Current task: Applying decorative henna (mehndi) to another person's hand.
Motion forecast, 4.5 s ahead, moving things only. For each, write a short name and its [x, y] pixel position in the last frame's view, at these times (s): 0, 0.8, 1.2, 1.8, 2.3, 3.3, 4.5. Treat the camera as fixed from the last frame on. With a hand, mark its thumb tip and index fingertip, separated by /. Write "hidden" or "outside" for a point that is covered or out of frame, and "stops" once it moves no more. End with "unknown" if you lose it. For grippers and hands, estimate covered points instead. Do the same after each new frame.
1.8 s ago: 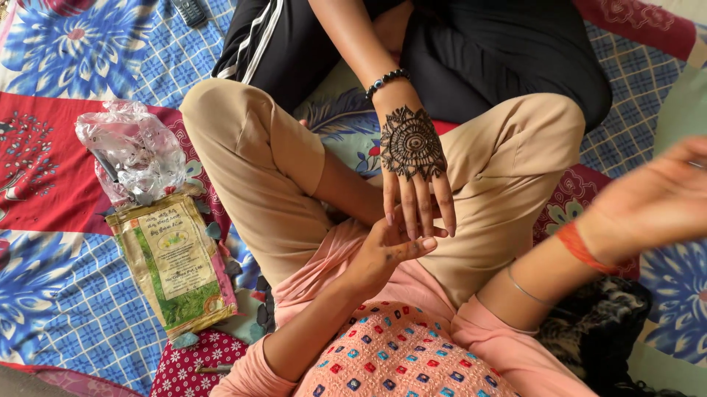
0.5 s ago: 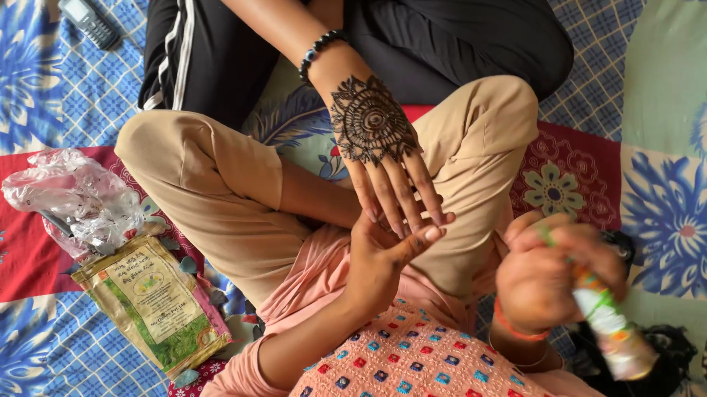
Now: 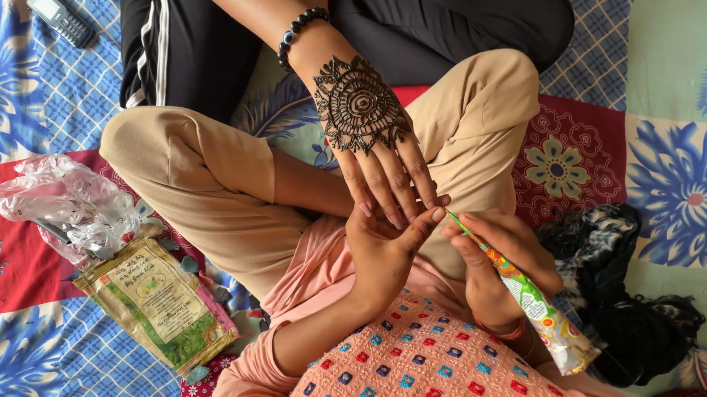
colorful henna cone: [530, 300] [504, 290] [497, 284] [487, 278] [496, 278] [517, 263] [487, 274]
right hand: [458, 233]/[469, 216] [441, 217]/[457, 203] [436, 208]/[453, 197] [433, 203]/[451, 194] [438, 203]/[456, 193] [460, 195]/[470, 189] [440, 200]/[456, 193]

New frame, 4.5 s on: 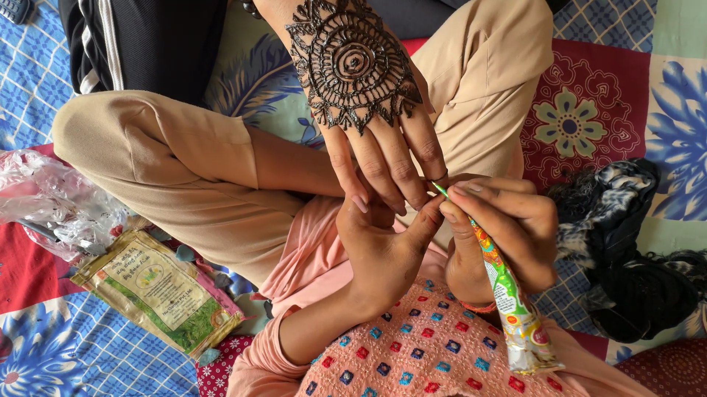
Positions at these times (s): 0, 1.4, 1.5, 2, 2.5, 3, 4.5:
colorful henna cone: [503, 285] [541, 257] [541, 258] [537, 269] [524, 275] [510, 274] [486, 273]
left hand: [438, 203]/[410, 180] [446, 203]/[426, 177] [446, 204]/[427, 178] [449, 202]/[430, 181] [446, 199]/[422, 179] [441, 201]/[411, 181] [445, 198]/[414, 167]
right hand: [445, 196]/[464, 188] [473, 180]/[483, 169] [474, 182]/[485, 171] [477, 187]/[488, 178] [467, 191]/[479, 179] [456, 198]/[469, 191] [443, 187]/[459, 183]

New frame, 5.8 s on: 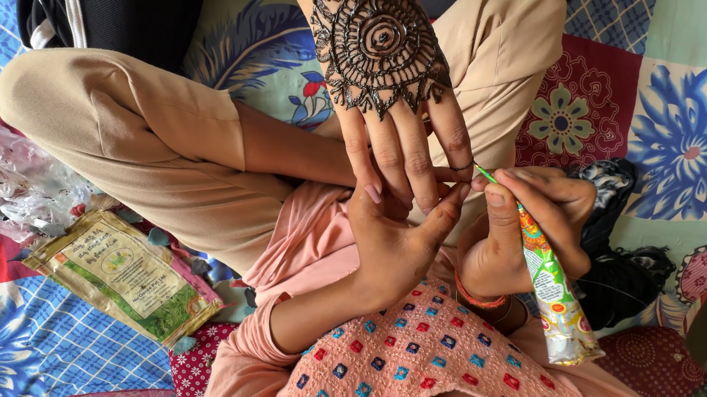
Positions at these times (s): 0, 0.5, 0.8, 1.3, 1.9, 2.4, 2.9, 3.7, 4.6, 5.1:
colorful henna cone: [545, 268] [560, 257] [561, 248] [587, 266] [543, 302] [503, 284] [491, 275] [521, 270] [525, 262] [528, 264]
left hand: [460, 194]/[442, 169] [459, 195]/[440, 166] [458, 194]/[440, 164] [460, 199]/[434, 157] [455, 203]/[436, 164] [455, 201]/[434, 161] [457, 204]/[432, 171] [461, 199]/[439, 166] stops
right hand: [501, 179]/[512, 170] [502, 169]/[510, 161] [495, 164]/[500, 160] [567, 204]/[573, 183] [484, 229]/[498, 211] [462, 198]/[481, 190] [450, 194]/[469, 187] [477, 186]/[496, 178] [481, 173]/[498, 167] [492, 179]/[505, 173]

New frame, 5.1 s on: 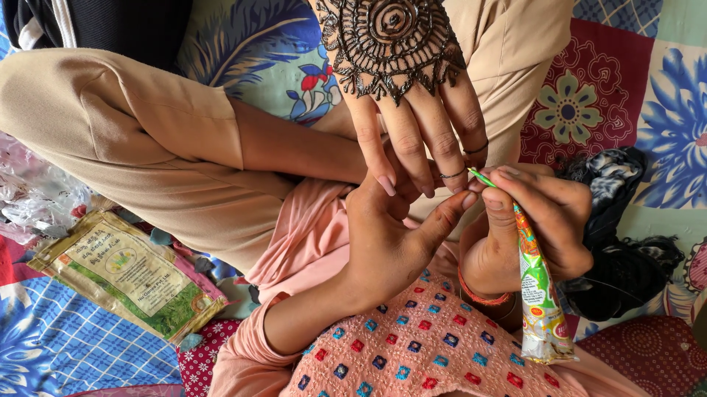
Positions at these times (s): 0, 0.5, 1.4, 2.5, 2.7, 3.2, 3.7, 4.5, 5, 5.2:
colorful henna cone: [534, 269] [583, 300] [499, 288] [482, 280] [487, 278] [510, 273] [511, 266] [512, 271] [502, 276] [496, 276]
left hand: [466, 199]/[439, 167] [458, 204]/[436, 146] [441, 202]/[447, 158] [448, 202]/[440, 175] [450, 200]/[443, 174] [454, 198]/[448, 174] [459, 197]/[450, 174] [457, 197]/[448, 172] [451, 197]/[447, 171] [449, 198]/[445, 172]
right hand: [496, 180]/[510, 173] [561, 266]/[553, 245] [453, 205]/[471, 195] [433, 194]/[454, 188] [437, 192]/[460, 186] [463, 188]/[486, 180] [466, 175]/[485, 168] [475, 186]/[490, 177] [461, 191]/[479, 182] [455, 192]/[474, 183]

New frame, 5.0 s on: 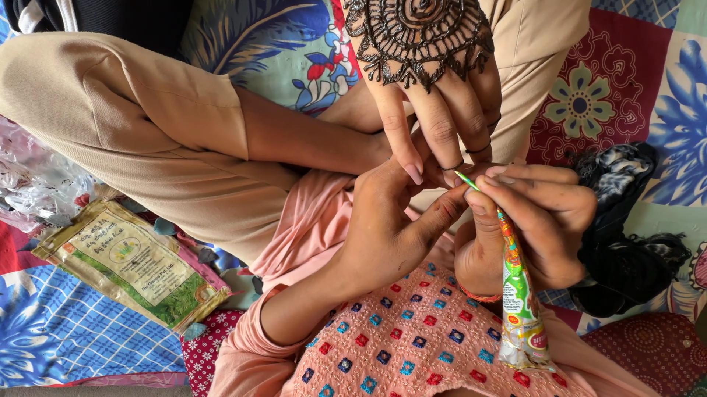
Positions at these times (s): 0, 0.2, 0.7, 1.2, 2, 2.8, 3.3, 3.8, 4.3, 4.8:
colorful henna cone: [516, 273] [509, 274] [520, 274] [603, 253] [696, 255] [700, 204] [642, 256] [582, 285] [573, 269] [535, 300]
left hand: [464, 192]/[460, 165] [461, 192]/[458, 165] [465, 192]/[461, 162] [474, 193]/[467, 169] [487, 213]/[452, 121] [480, 193]/[457, 145] [485, 197]/[460, 152] [484, 191]/[444, 128] [482, 189]/[444, 126] [477, 190]/[447, 145]
right hand: [475, 186]/[495, 176] [468, 187]/[489, 177] [478, 187]/[496, 177] [563, 182]/[557, 169] outside/[650, 168] [632, 172]/[597, 154] [574, 184]/[566, 181] [517, 242]/[516, 229] [499, 220]/[493, 223] [503, 228]/[523, 223]

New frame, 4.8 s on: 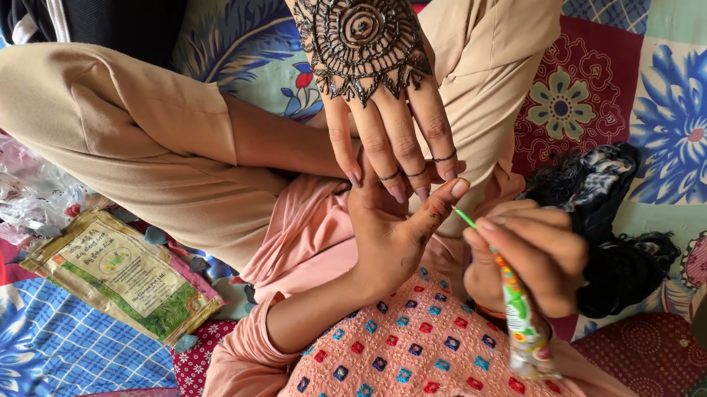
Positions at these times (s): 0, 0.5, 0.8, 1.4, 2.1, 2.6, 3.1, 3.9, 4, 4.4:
colorful henna cone: [514, 296] [554, 265] [572, 265] [526, 273] [499, 267] [497, 266] [497, 267] [509, 267] [511, 267] [521, 260]
left hand: [455, 190]/[424, 147] [454, 189]/[422, 142] [458, 190]/[427, 152] [459, 185]/[417, 136] [456, 187]/[427, 163] [456, 187]/[431, 166] [458, 188]/[433, 166] [461, 185]/[441, 170] stops
right hand: [481, 226]/[499, 221] [489, 214]/[496, 208] [538, 187]/[547, 180] [472, 185]/[497, 182] [456, 179]/[478, 179] [456, 179]/[478, 179] [458, 177]/[480, 178] [473, 180]/[490, 179] [476, 177]/[494, 177] [486, 175]/[503, 175]

